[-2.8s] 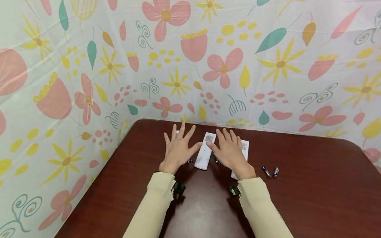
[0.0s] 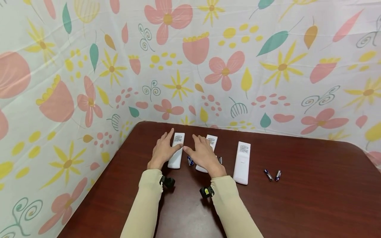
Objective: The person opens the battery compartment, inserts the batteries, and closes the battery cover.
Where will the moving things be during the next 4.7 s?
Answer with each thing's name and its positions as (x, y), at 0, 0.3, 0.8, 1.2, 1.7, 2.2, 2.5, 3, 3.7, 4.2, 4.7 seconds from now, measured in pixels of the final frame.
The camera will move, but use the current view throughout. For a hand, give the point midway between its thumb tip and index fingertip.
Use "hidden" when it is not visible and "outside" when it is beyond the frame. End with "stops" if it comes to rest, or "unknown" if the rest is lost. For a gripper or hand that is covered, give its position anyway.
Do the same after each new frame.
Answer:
white remote control: (176, 151) (176, 151) (176, 151) (176, 151) (176, 150) (178, 150) (178, 150) (177, 146) (177, 142) stops
white battery cover: (175, 158) (175, 158) (175, 158) (175, 158) (175, 158) (178, 159) (178, 159) (177, 155) (178, 152) stops
left hand: (184, 136) (184, 137) (182, 138) (183, 139) (183, 140) (184, 138) (182, 137) (180, 132) (179, 128) stops
right hand: (195, 140) (195, 140) (195, 141) (192, 141) (193, 139) (191, 137) (190, 137) (189, 136) (188, 139) (185, 142) (185, 145)

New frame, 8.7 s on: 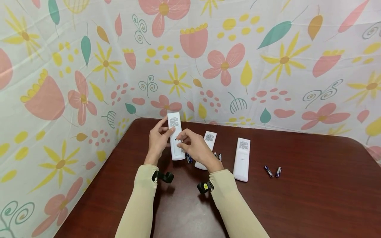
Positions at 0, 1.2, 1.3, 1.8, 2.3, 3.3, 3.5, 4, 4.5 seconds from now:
white battery cover: (177, 149) (181, 160) (181, 163) (181, 174) (179, 176) (179, 180) stops
right hand: (183, 143) (187, 155) (187, 157) (186, 167) (185, 170) (187, 174) (187, 173) (190, 160) (193, 154)

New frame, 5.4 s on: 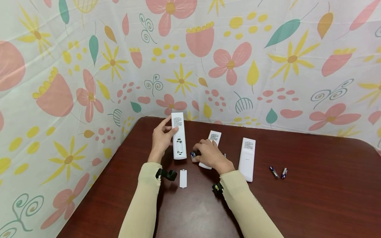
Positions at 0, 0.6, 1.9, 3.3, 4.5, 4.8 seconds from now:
blue and silver battery: (192, 156) (193, 155) (193, 143) (186, 144) (185, 147) (185, 147)
right hand: (199, 156) (199, 157) (198, 144) (192, 144) (189, 149) (189, 149)

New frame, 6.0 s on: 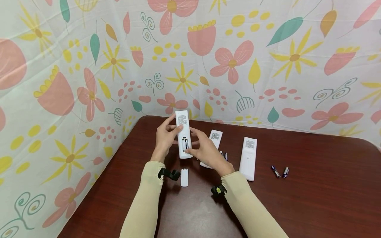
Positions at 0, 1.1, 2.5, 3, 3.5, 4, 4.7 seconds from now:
right hand: (194, 140) (194, 139) (194, 138) (195, 138) (202, 144) (203, 153) (202, 156)

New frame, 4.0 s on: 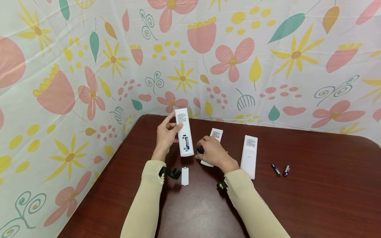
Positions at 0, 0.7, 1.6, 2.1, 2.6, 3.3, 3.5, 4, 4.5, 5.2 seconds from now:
blue and silver battery: (198, 153) (199, 153) (198, 152) (198, 141) (199, 139) (197, 138) (197, 138) (197, 138) (196, 139) (189, 137)
right hand: (203, 152) (203, 155) (205, 154) (204, 143) (205, 138) (202, 137) (202, 137) (202, 136) (201, 135) (196, 138)

